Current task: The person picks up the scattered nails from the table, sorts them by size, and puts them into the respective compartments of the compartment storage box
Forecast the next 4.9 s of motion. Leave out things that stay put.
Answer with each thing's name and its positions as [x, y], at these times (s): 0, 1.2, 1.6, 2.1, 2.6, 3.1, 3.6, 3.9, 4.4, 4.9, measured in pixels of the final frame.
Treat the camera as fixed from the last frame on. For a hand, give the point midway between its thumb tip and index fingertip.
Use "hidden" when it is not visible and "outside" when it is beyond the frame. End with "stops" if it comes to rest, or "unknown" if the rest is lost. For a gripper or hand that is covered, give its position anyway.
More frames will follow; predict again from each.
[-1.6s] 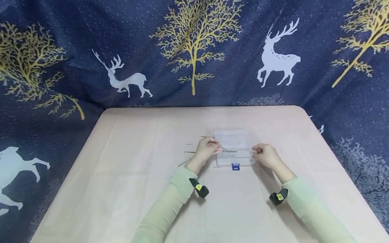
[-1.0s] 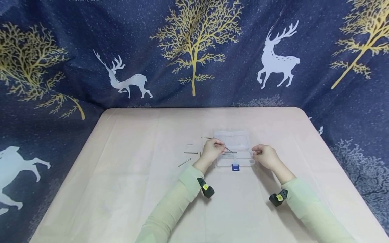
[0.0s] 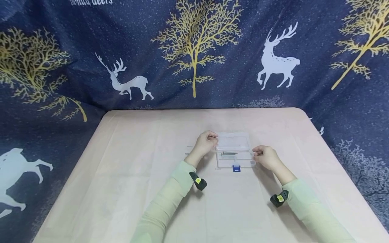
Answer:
long metal nail: hidden [209, 139] [209, 140] [209, 139] [207, 138] [205, 140] [206, 140] [208, 140] [209, 142] [218, 145]
left hand: [217, 138] [207, 140] [205, 140] [205, 138] [204, 138] [201, 139] [200, 139] [201, 140] [203, 142] [211, 145]

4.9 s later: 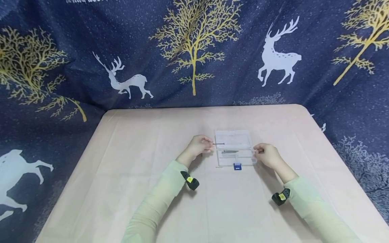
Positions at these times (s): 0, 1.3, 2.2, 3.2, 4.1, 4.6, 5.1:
long metal nail: [218, 144] [232, 149] [232, 150] hidden hidden hidden hidden
left hand: [211, 144] [227, 147] [230, 147] [213, 141] [195, 153] stops

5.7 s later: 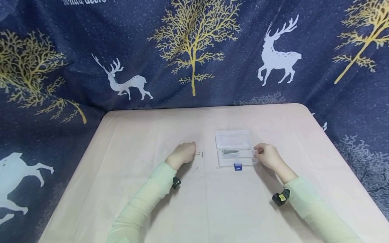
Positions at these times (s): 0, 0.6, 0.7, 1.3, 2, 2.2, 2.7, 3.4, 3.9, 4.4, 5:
long metal nail: [195, 154] [196, 152] [196, 152] [202, 149] [214, 148] [218, 148] [227, 150] [231, 152] [233, 151] [233, 151] hidden
left hand: [194, 153] [193, 151] [193, 151] [198, 150] [210, 148] [215, 148] [222, 150] [227, 148] [231, 147] [232, 146] [220, 141]

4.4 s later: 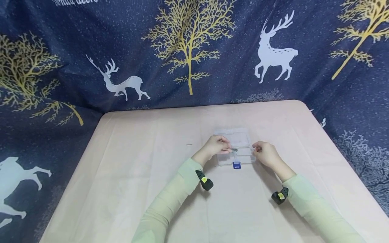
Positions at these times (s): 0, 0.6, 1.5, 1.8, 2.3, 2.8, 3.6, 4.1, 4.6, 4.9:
left hand: [230, 145] [218, 140] [194, 140] [192, 147] [191, 159] [191, 160] [190, 159] [190, 159] [188, 156] [190, 153]

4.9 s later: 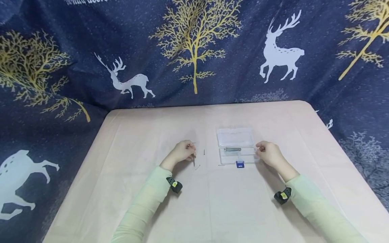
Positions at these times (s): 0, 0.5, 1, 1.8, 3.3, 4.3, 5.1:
long metal nail: [194, 160] [203, 152] [212, 148] [224, 145] [232, 149] hidden hidden
left hand: [194, 151] [199, 146] [205, 143] [217, 142] [226, 146] [199, 148] [199, 164]

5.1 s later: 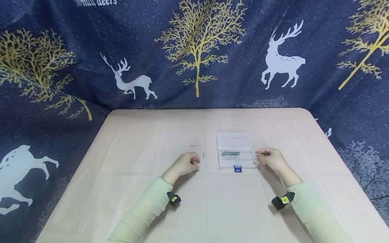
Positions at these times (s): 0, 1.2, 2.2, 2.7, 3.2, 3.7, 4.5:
short metal nail: hidden [198, 169] [202, 159] [213, 158] [221, 156] [226, 157] hidden
left hand: [198, 166] [197, 169] [203, 161] [211, 158] [219, 156] [224, 155] [218, 168]

